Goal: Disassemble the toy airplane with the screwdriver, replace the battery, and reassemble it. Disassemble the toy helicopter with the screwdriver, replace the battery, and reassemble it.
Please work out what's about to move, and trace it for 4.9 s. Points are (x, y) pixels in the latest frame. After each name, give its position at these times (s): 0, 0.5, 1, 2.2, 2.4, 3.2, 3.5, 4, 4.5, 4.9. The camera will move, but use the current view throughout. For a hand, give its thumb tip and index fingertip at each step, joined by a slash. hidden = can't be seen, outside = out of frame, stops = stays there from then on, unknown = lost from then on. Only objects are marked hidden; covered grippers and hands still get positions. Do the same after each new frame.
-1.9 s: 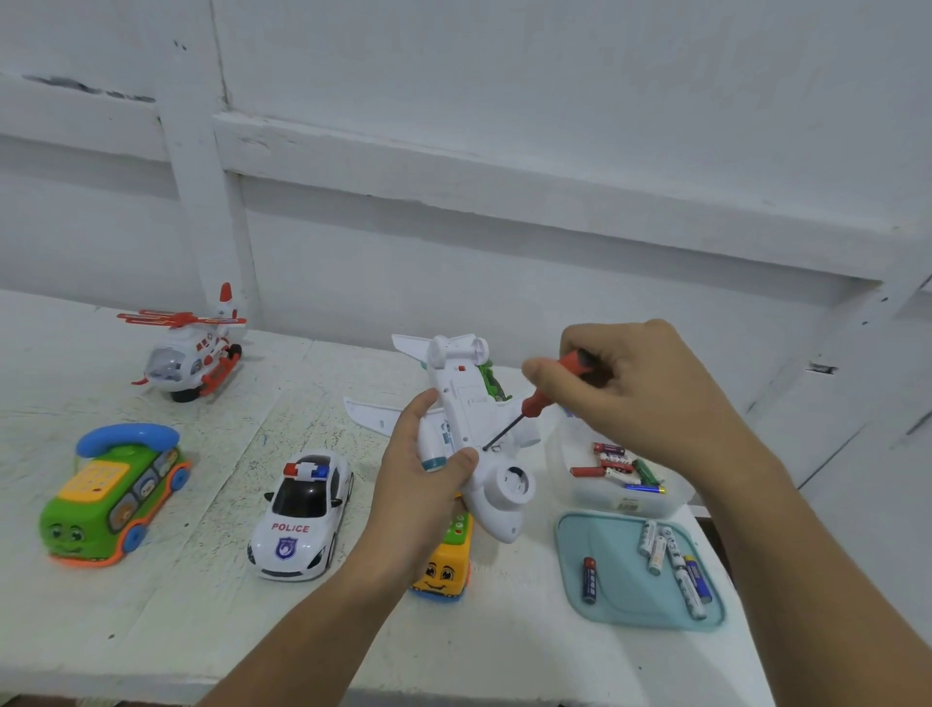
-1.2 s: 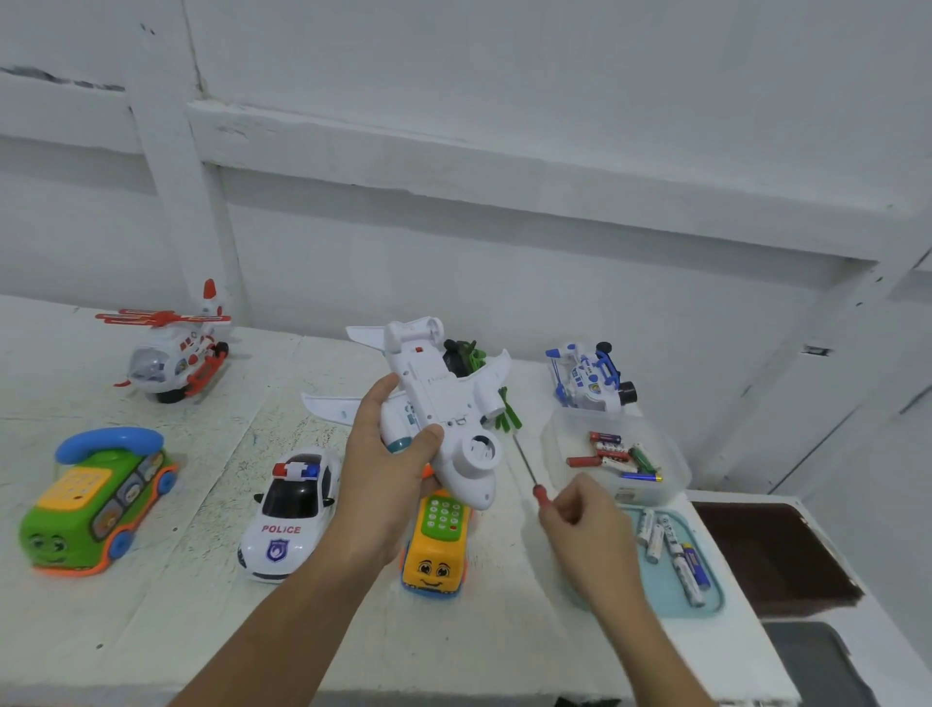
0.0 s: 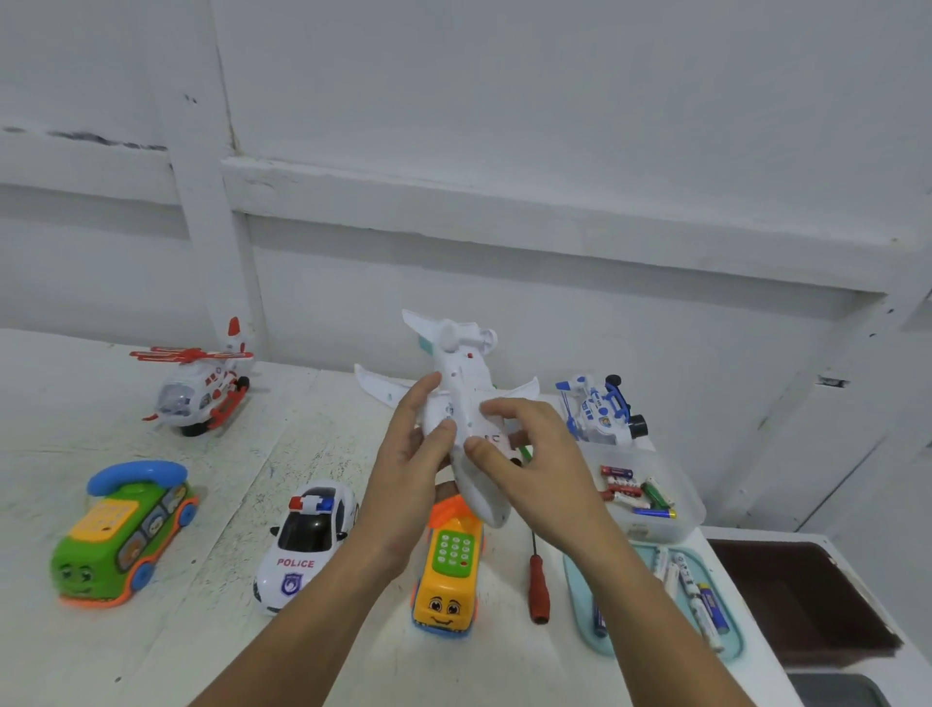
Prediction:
white and blue toy airplane: (466, 408) (474, 373) (439, 332) (337, 388) stops
green toy helicopter: (479, 412) (479, 412) (479, 412) (479, 412) (479, 412) (479, 412) (475, 409) (491, 381) (495, 404) (484, 406)
left hand: (449, 414)/(445, 365) (436, 401)/(442, 347) (412, 346)/(399, 318) (322, 397)/(313, 379) (321, 394)/(312, 379) (444, 404)/(437, 402) (458, 410)/(462, 421) (482, 373)/(481, 369) (505, 404)/(489, 364) (492, 408)/(477, 369)
right hand: (471, 434)/(479, 402) (467, 404)/(490, 383) (447, 355)/(448, 326) (327, 388)/(338, 396) (335, 384)/(356, 407) (491, 364)/(487, 370) (468, 399)/(491, 391) (504, 401)/(511, 381) (513, 438)/(522, 404) (538, 473)/(535, 474)

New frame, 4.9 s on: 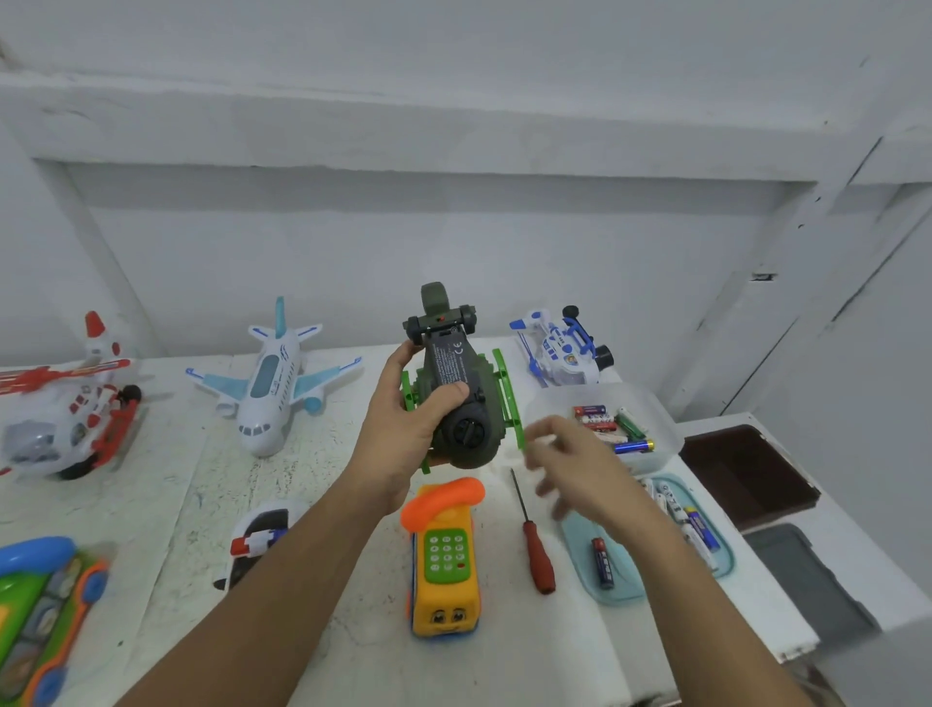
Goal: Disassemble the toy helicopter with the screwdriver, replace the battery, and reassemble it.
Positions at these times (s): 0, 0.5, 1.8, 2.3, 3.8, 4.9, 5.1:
red-handled screwdriver: (533, 538) (539, 494) (528, 285) (531, 287) (529, 248) (605, 217) (601, 216)
green toy helicopter: (456, 386) (456, 394) (450, 374) (453, 370) (474, 360) (536, 342) (538, 338)
left hand: (463, 384)/(435, 337) (463, 388)/(428, 340) (462, 372)/(414, 319) (468, 367)/(419, 314) (488, 355)/(445, 312) (538, 343)/(502, 291) (536, 336)/(501, 287)
right hand: (524, 443)/(518, 443) (537, 499)/(545, 502) (521, 282)/(526, 253) (526, 281)/(532, 243) (516, 248)/(528, 199) (582, 231)/(617, 159) (559, 252)/(627, 151)

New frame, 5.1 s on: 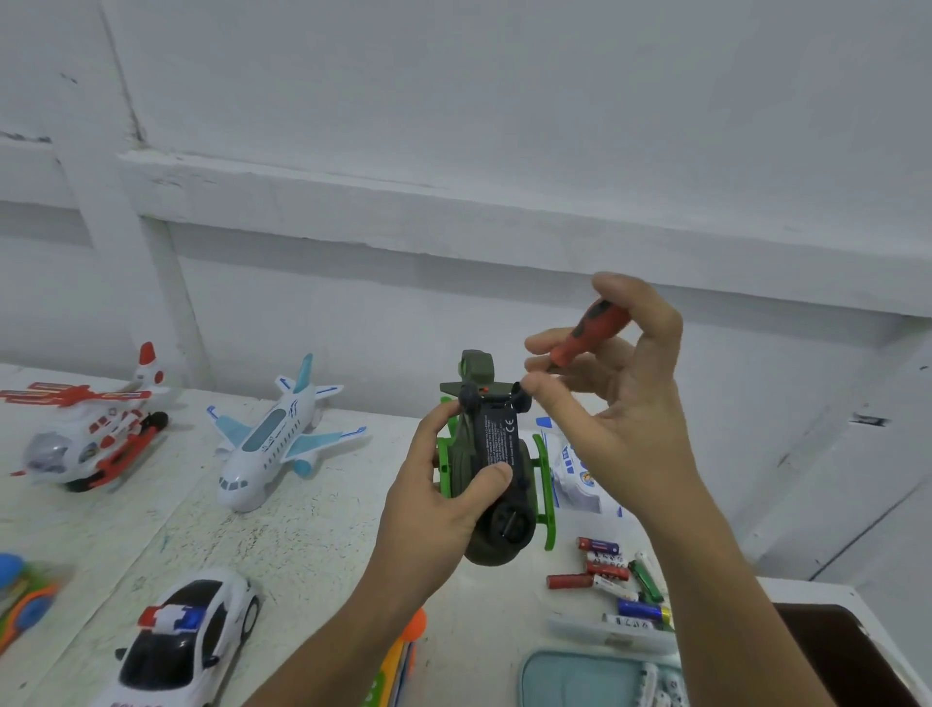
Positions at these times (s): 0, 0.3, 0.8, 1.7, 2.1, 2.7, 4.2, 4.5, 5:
red-handled screwdriver: (572, 346) (599, 340) (569, 339) (604, 360) (624, 413) (706, 550) (732, 483) (765, 523) (707, 574)
green toy helicopter: (494, 466) (489, 456) (486, 445) (503, 491) (508, 539) (523, 658) (568, 493) (569, 499) (569, 505)
red and orange battery: hidden hidden hidden (494, 451) (502, 487) (529, 603) (642, 544) (626, 639) (626, 639)
gold and black battery: hidden hidden hidden hidden (519, 490) (549, 615) (595, 491) (595, 500) (595, 500)
left hand: (507, 458)/(473, 396) (500, 445)/(467, 388) (494, 446)/(466, 383) (531, 487)/(489, 446) (556, 595)/(507, 484) outside/(530, 598) (607, 558)/(537, 456) (607, 562)/(540, 461) (619, 569)/(545, 470)
right hand: (531, 374)/(596, 282) (554, 359)/(638, 279) (540, 365)/(596, 292) (572, 392)/(610, 290) (589, 455)/(624, 331) (617, 553)/(770, 461) (700, 488)/(755, 427) (719, 515)/(815, 488) (664, 561)/(741, 559)

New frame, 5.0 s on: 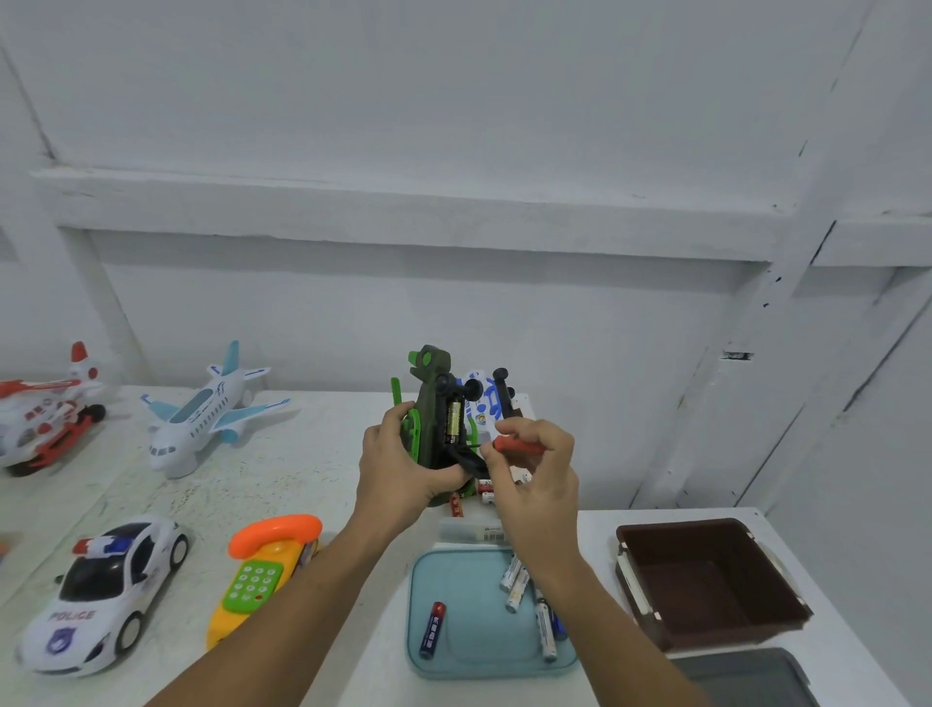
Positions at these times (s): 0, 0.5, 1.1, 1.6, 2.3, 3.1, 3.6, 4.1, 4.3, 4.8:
red-handled screwdriver: (505, 445) (491, 464) (497, 470) (553, 427) (502, 360) (493, 348) (504, 357) (504, 364) (495, 375) (504, 374)
gold and black battery: (454, 418) (447, 415) (464, 429) (519, 480) stops
dark blue battery with red end: hidden hidden hidden hidden (433, 416) (441, 417) (451, 430) (466, 445) stops
left hand: (473, 468)/(419, 403) (465, 460)/(411, 408) (473, 480)/(421, 409) (476, 478)/(419, 413) (450, 487)/(413, 409) (460, 491)/(420, 405) (457, 483)/(417, 404) (466, 487)/(426, 402) stops
right hand: (486, 446)/(516, 425) (493, 473)/(499, 466) (486, 466)/(486, 462) (562, 411)/(590, 396) (496, 345)/(509, 334) (490, 333)/(501, 321) (504, 328)/(508, 320) (494, 350)/(508, 340) (486, 365)/(496, 350) (503, 357)/(513, 354)

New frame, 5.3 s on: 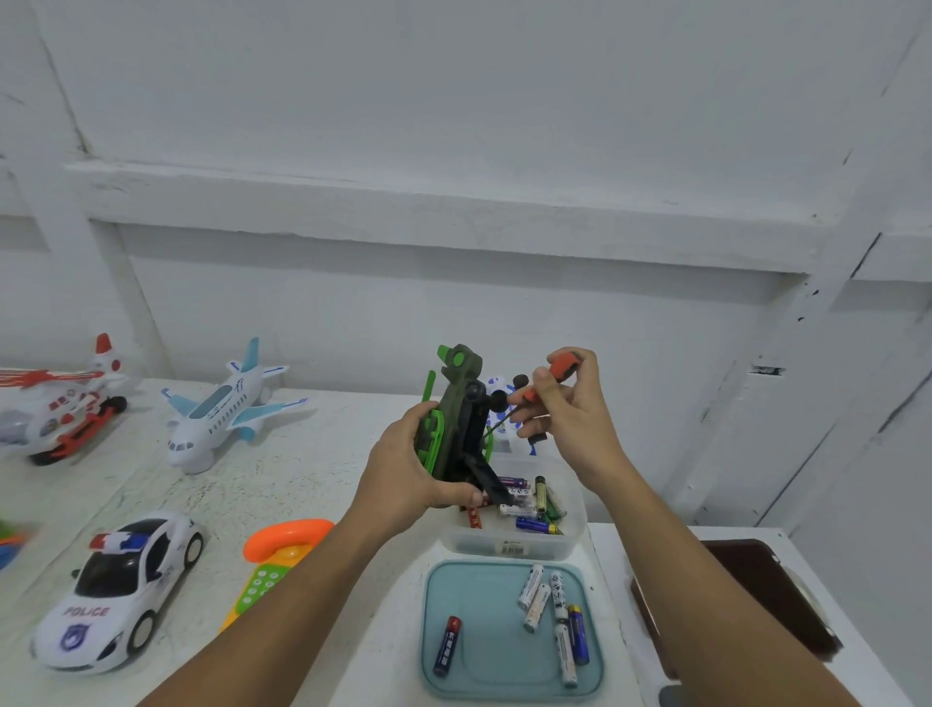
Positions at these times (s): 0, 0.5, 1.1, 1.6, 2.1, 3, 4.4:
red-handled screwdriver: (536, 388) (534, 452) (385, 615) (386, 663) stops
green toy helicopter: (457, 426) (384, 417) (332, 442) (342, 485) (367, 519) (379, 564) (410, 556)
dark blue battery with red end: (447, 646) (447, 646) (447, 646) (447, 646) (478, 605) (393, 549) (410, 547)
left hand: (485, 500)/(443, 405) (421, 462)/(371, 395) (355, 533)/(329, 423) (365, 591)/(340, 455) (396, 646)/(362, 490) (404, 692)/(379, 529) (404, 593)/(395, 512)
right hand: (538, 365)/(547, 366) (531, 449)/(551, 449) (379, 665)/(382, 656) (450, 608)/(449, 601) (486, 595)/(486, 581) (395, 526)/(395, 520) (408, 529)/(419, 478)

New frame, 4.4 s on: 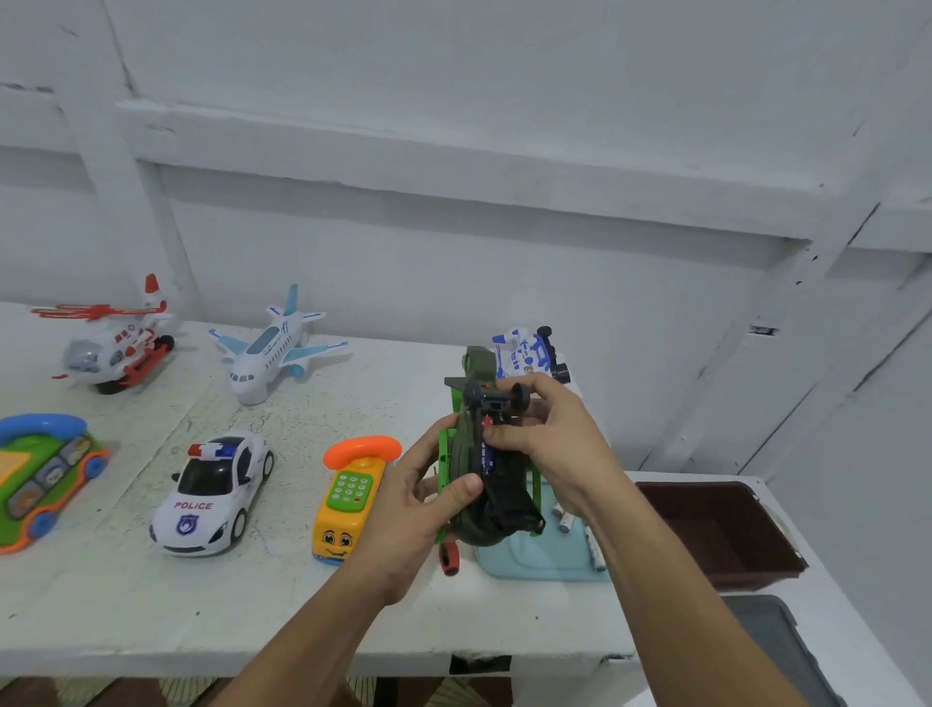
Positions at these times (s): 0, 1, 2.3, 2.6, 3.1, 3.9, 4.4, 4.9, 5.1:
green toy helicopter: (488, 452) (483, 452) (489, 458) (480, 449) (487, 454) (490, 452) (487, 451) (465, 436) (444, 422)
white battery: hidden hidden (491, 450) (482, 440) (487, 445) (494, 443) (485, 440) (462, 422) (438, 406)
white battery: (559, 497) (559, 497) (559, 497) (559, 497) (544, 479) (510, 441) (499, 441) (475, 421) (452, 407)
left hand: (486, 478)/(472, 419) (477, 482)/(463, 424) (496, 489)/(470, 428) (480, 486)/(460, 424) (484, 488)/(461, 426) (489, 485)/(465, 424) (484, 482)/(467, 424) (459, 460)/(443, 409) (432, 446)/(418, 396)
right hand: (484, 432)/(492, 392) (563, 501)/(564, 497) (493, 435)/(512, 432) (554, 416)/(562, 421) (543, 487)/(536, 487) (497, 445)/(522, 454) (486, 447)/(523, 441) (520, 392)/(516, 416) (506, 428)/(504, 433)

